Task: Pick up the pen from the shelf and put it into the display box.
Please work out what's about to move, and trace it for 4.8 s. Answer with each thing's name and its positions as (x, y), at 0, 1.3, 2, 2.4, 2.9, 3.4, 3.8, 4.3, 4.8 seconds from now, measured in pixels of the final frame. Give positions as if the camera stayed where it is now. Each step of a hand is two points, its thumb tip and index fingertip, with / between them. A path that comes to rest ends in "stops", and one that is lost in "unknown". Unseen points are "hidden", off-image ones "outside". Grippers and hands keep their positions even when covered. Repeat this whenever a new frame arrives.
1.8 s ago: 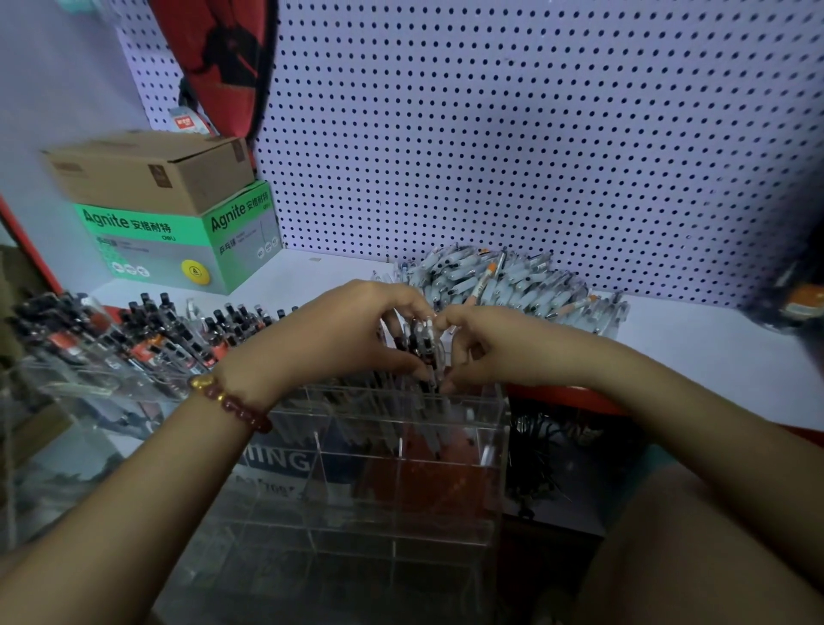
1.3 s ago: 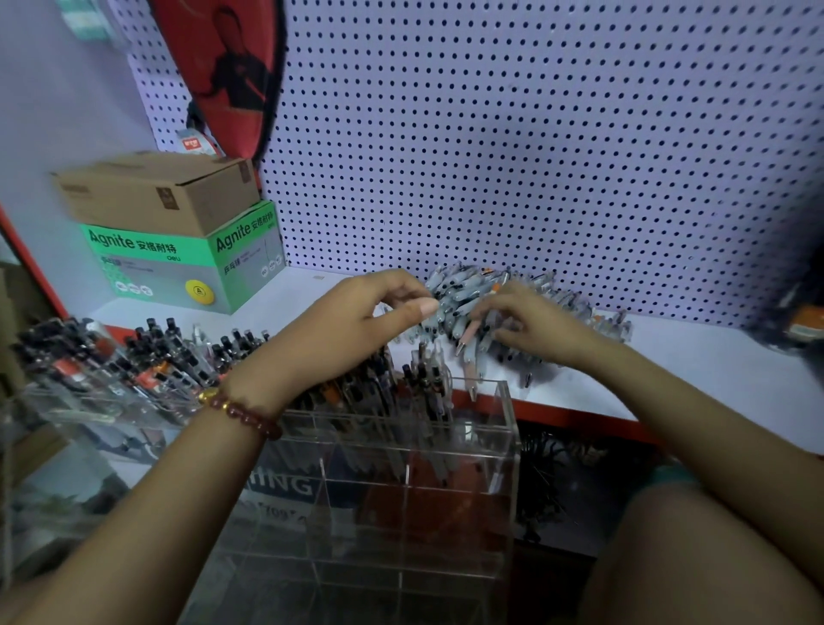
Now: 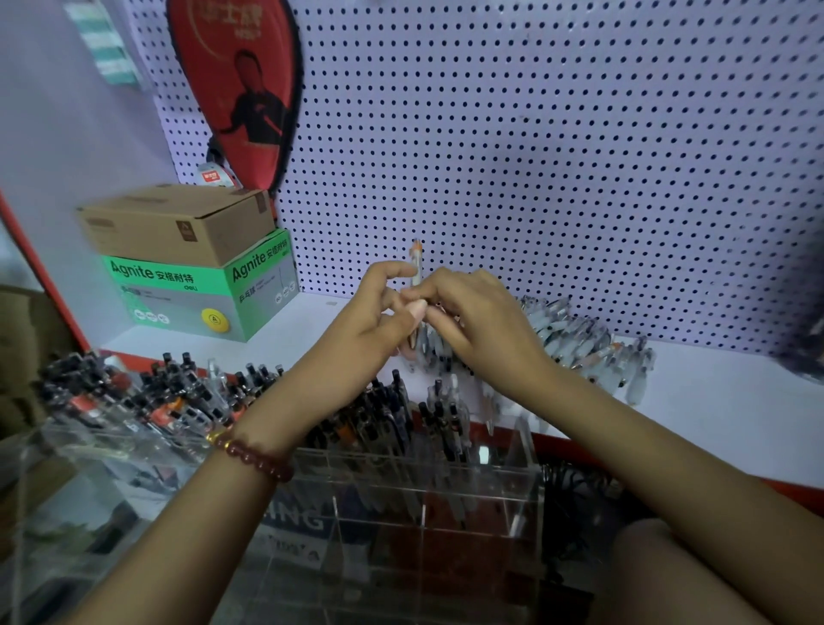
orange-topped pen with pink grip: (416, 294) (294, 232) (423, 274) (513, 293) (483, 395) (475, 424) stops
clear pen with black clicker: hidden (360, 255) (471, 273) (525, 314) (496, 406) (469, 436) (465, 430) stops
left hand: (424, 297)/(426, 269) (308, 266)/(326, 250) (422, 308)/(432, 284) (478, 364)/(475, 338) (476, 441)/(482, 367) (477, 436)/(471, 364) (469, 452)/(479, 371) (452, 451)/(477, 377) (457, 441)/(480, 385)
right hand: (422, 304)/(413, 297) (380, 281)/(381, 278) (432, 274)/(423, 271) (509, 254)/(504, 284) (471, 374)/(487, 381) (475, 449)/(470, 423) (461, 432)/(466, 416) (456, 413)/(471, 429) (465, 481)/(422, 368)

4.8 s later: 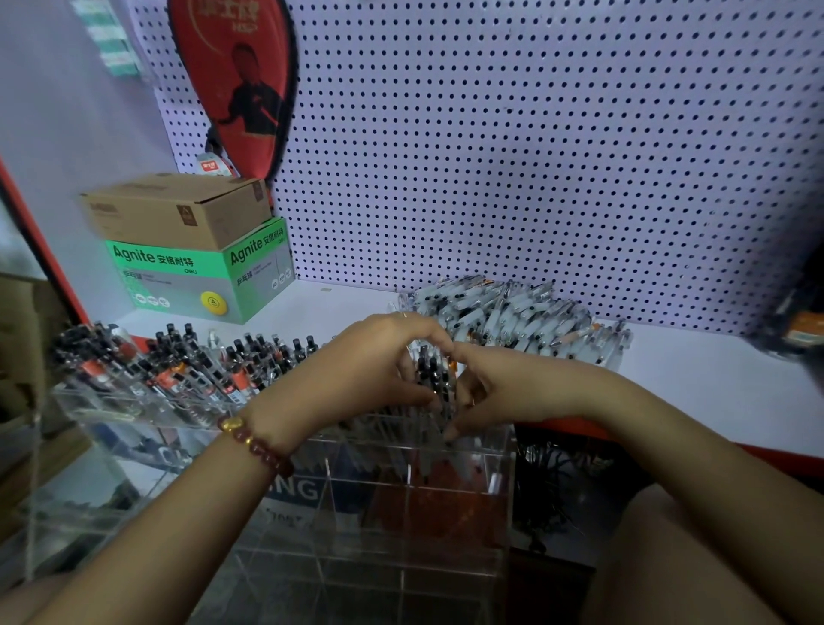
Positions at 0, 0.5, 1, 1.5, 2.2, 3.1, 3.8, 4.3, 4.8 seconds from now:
clear pen with dark clip: hidden hidden hidden hidden (401, 285) (302, 253) (299, 235) (397, 234) (471, 287)
white pen: hidden hidden hidden hidden (386, 315) (386, 315) (362, 256) (384, 240) (480, 302)
left hand: (438, 400)/(459, 349) (442, 393)/(457, 344) (440, 407)/(459, 342) (400, 292)/(395, 286) (354, 277)/(363, 278) (311, 256)/(324, 254) (296, 257)/(314, 250) (384, 259)/(392, 244) (454, 306)/(463, 285)
right hand: (445, 436)/(407, 337) (424, 417)/(425, 355) (442, 430)/(413, 346) (444, 306)/(429, 303) (423, 275)/(411, 283) (383, 291)/(381, 298) (371, 258)/(380, 269) (378, 259)/(395, 279) (464, 249)/(456, 294)

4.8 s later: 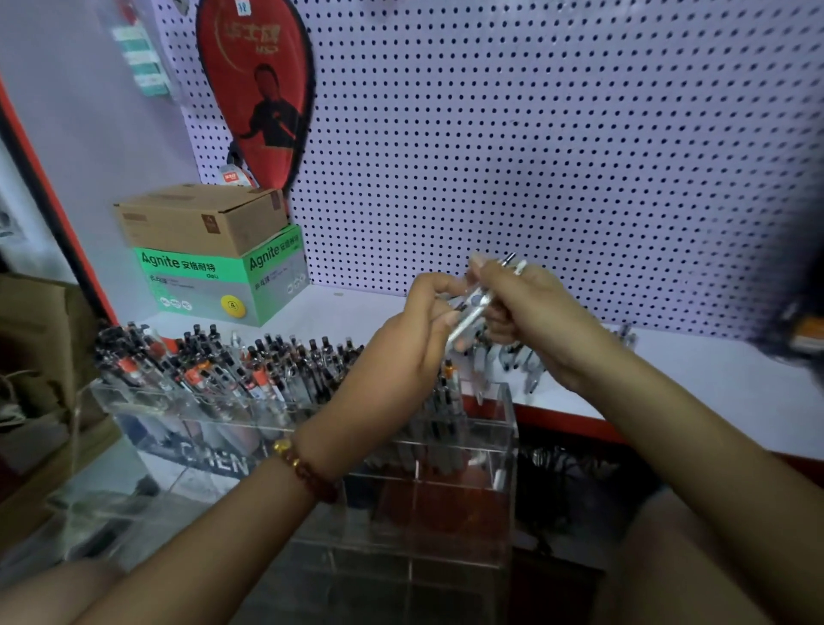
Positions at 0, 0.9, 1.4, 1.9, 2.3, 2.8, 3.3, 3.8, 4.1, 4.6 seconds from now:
clear pen with dark clip: (476, 291) (481, 385) hidden hidden hidden hidden hidden hidden hidden hidden
white pen: (483, 304) (492, 393) (475, 398) (475, 400) (470, 401) hidden hidden hidden hidden hidden
pair of clear pens with black tops: hidden hidden hidden hidden hidden hidden hidden (439, 289) (408, 253) (381, 264)
left hand: (460, 309)/(468, 289) (478, 382)/(454, 366) (479, 385)/(469, 348) (470, 388)/(457, 382) (476, 390)/(471, 367) (469, 347)/(459, 346) (388, 298)/(391, 308) (384, 293)/(392, 301) (365, 255)/(381, 264) (386, 243)/(419, 247)
right hand: (469, 256)/(462, 298) (461, 351)/(485, 370) (467, 406)/(472, 391) (468, 391)/(466, 386) (460, 383)/(467, 380) (488, 341)/(480, 347) (461, 279)/(446, 270) (445, 281)/(441, 282) (410, 239)/(402, 236) (396, 314)/(371, 318)

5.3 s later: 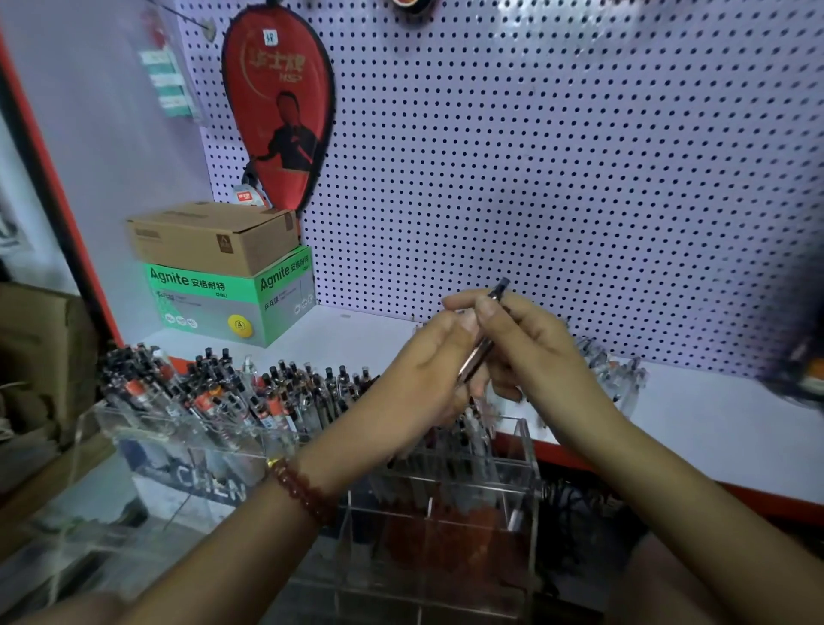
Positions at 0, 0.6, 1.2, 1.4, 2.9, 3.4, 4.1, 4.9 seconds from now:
pair of clear pens with black tops: (476, 348) (484, 372) (548, 370) (529, 387) (496, 440) stops
left hand: (481, 306)/(506, 332) (506, 333)/(515, 329) (497, 410)/(488, 379) (507, 436)/(488, 395) (505, 421)/(473, 378) (500, 428)/(483, 393) (465, 368)/(451, 363) (356, 307)/(358, 317)
right hand: (476, 299)/(442, 300) (489, 306)/(471, 321) (565, 308)/(551, 337) (532, 333)/(526, 356) (502, 441)/(504, 433) (493, 448)/(494, 414) (524, 348)/(504, 355) (402, 349)/(421, 335)

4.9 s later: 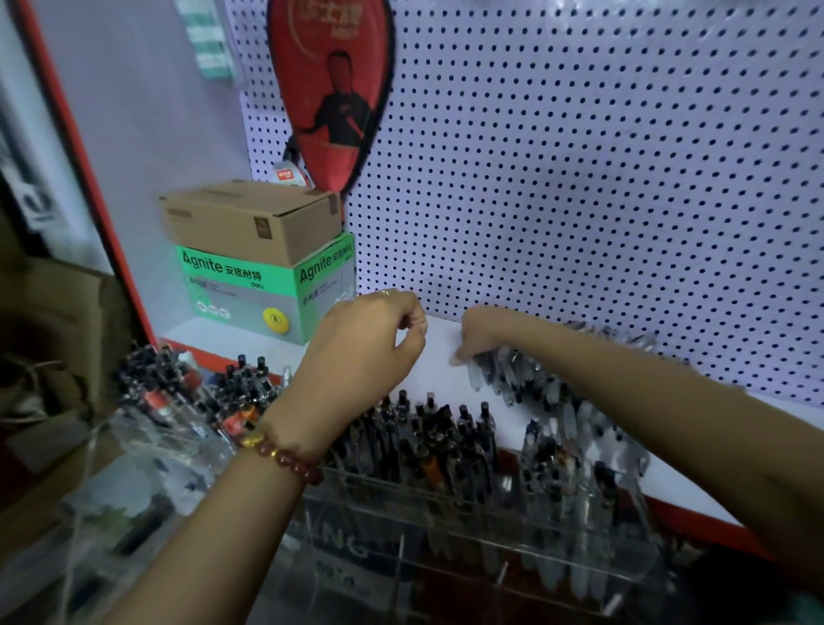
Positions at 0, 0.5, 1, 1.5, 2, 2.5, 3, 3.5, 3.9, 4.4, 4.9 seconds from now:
clear pen with frosted grip: (472, 367) (427, 295) (389, 269) (388, 266) (399, 230) (537, 295) (651, 379) (662, 432) (644, 463) (618, 462) (655, 450)
blue-topped pen: hidden (472, 354) (472, 354) (472, 356) (453, 235) (569, 304) (691, 395) (696, 447) (678, 475) (647, 485) (686, 476)
left hand: (420, 316)/(421, 328) (404, 298)/(410, 281) (362, 295)/(381, 290) (367, 294)/(394, 281) (397, 264)/(418, 244) (524, 325)/(535, 312) (634, 461)/(622, 381) (626, 489)/(614, 457) (627, 492)/(617, 473) (631, 498)/(596, 457) (617, 486)/(597, 472)
right hand: (456, 359)/(481, 345) (426, 293)/(433, 299) (429, 267)/(426, 299) (465, 348)/(463, 348) (449, 236)/(457, 230) (520, 303)/(509, 305) (670, 303)/(658, 340) (661, 370)/(658, 397) (628, 417)/(628, 439) (596, 437)/(595, 439) (629, 410)/(638, 435)

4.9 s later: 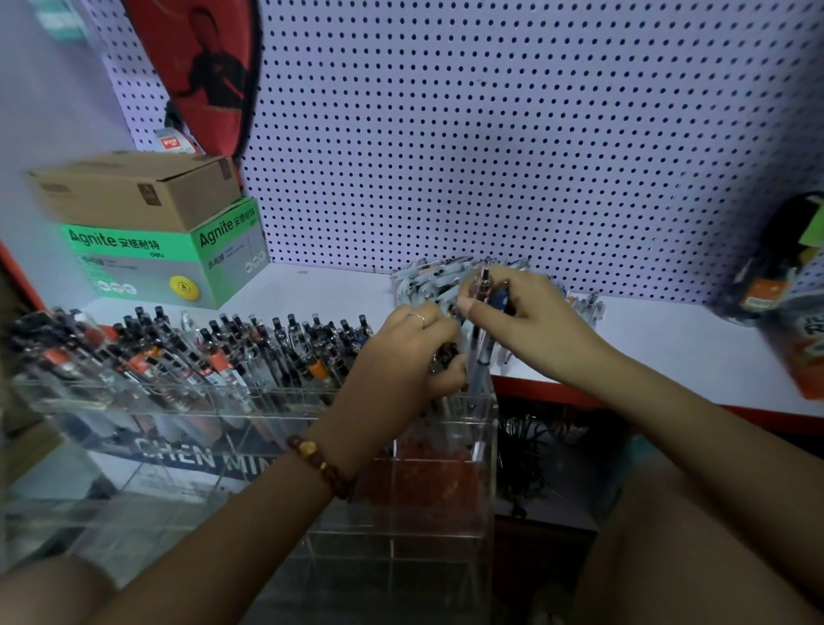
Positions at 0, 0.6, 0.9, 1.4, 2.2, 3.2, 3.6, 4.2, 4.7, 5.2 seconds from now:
clear pen with frosted grip: (478, 322) (476, 329) (471, 348) (458, 380) hidden hidden hidden hidden hidden hidden
blue-topped pen: (491, 332) (491, 333) (486, 352) (469, 383) hidden (439, 357) stops
clear pen with grey grip: hidden hidden hidden hidden hidden (403, 276) (354, 212) (281, 241) (280, 244) (284, 229)
translucent grey pen: hidden hidden hidden hidden hidden hidden hidden hidden (400, 296) (397, 273)
left hand: (457, 355)/(447, 351) (448, 349)/(448, 351) (457, 353)/(448, 353) (457, 348)/(456, 333) (460, 355)/(468, 336) (328, 240)/(346, 247) (309, 228)/(324, 212) (286, 232)/(292, 226) (277, 243)/(303, 233) (274, 246)/(303, 235)
right hand: (458, 297)/(466, 314) (463, 299)/(459, 304) (456, 317)/(464, 331) (468, 362)/(452, 343) (456, 355)/(462, 357) (407, 273)/(400, 278) (355, 212)/(351, 214) (346, 218)/(324, 218) (405, 285)/(395, 294) (398, 262)/(391, 265)

